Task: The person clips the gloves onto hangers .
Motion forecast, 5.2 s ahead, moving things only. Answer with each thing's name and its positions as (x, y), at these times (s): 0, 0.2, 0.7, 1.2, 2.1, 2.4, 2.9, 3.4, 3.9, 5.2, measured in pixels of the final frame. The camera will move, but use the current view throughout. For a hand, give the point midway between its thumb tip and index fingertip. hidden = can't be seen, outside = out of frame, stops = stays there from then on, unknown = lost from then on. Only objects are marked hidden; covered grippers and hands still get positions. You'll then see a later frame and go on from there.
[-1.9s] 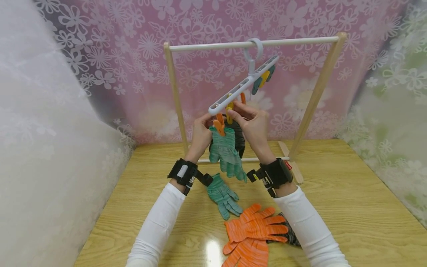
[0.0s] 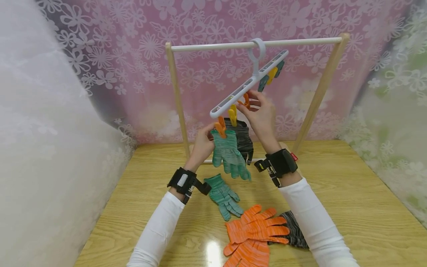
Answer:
green knit glove: (223, 197) (223, 197) (223, 197) (223, 197) (223, 197) (223, 197) (224, 195) (223, 188) (216, 181) (210, 148)
left hand: (223, 133) (223, 134) (224, 129) (218, 137) (216, 172) (213, 178) (211, 180) (214, 169) (212, 160) (207, 133)

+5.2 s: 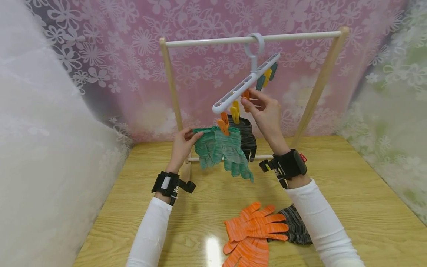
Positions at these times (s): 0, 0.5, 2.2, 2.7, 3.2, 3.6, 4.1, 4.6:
green knit glove: (208, 147) (210, 138) hidden (251, 118) (250, 117) (251, 116) (250, 118) (246, 117)
left hand: (205, 132) (213, 121) unknown

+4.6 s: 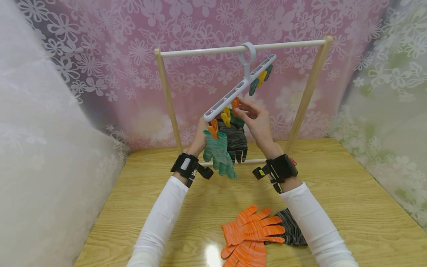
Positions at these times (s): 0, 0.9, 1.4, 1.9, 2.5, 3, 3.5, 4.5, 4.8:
green knit glove: (237, 121) (235, 122) (230, 126) (231, 121) stops
left hand: (219, 119) (200, 122) (191, 120) (224, 113) (264, 99) (270, 85) (271, 89) (273, 96) (273, 96)
right hand: (240, 105) (241, 119) (240, 121) (247, 125) (267, 135) (276, 138) (279, 140) (270, 158) (263, 170)

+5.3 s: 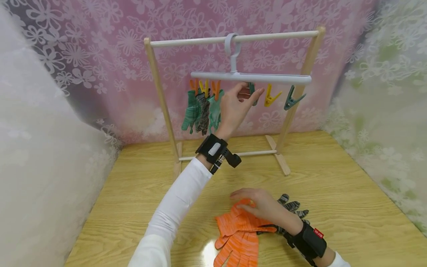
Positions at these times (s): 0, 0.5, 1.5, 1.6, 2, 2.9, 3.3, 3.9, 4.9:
orange knit glove: (240, 220) (235, 220) (250, 198) (251, 197) (252, 191) (251, 189) (252, 187) (255, 183) (254, 174)
orange knit glove: (239, 248) (239, 248) (238, 220) (239, 216) (237, 205) stops
left hand: (261, 91) (255, 94) (249, 97) stops
right hand: (237, 202) (232, 221) (244, 195) (244, 191) (246, 183) (242, 175) (238, 174) (237, 179) (246, 154)

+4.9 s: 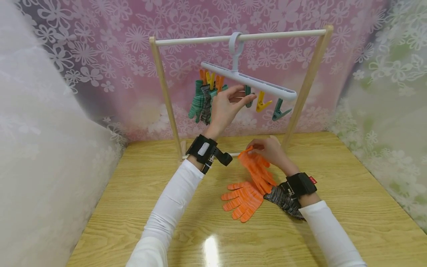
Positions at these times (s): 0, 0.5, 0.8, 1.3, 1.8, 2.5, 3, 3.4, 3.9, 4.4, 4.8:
orange knit glove: (258, 170) (252, 153) (252, 147) (251, 140) (251, 130) stops
right hand: (251, 150) (253, 137) (253, 131) (257, 122) (257, 111) (258, 108) (259, 107) (259, 103) (260, 102) (260, 109) (261, 116)

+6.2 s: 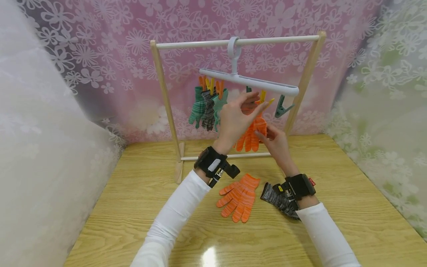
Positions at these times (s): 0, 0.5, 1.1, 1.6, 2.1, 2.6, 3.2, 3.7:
orange knit glove: (240, 197) (240, 197) (240, 197) (240, 197) (240, 197) (239, 198) (241, 194) (245, 189)
right hand: (259, 130) (255, 142) (256, 154) (255, 167) (254, 178) (255, 184) (256, 179) (255, 168)

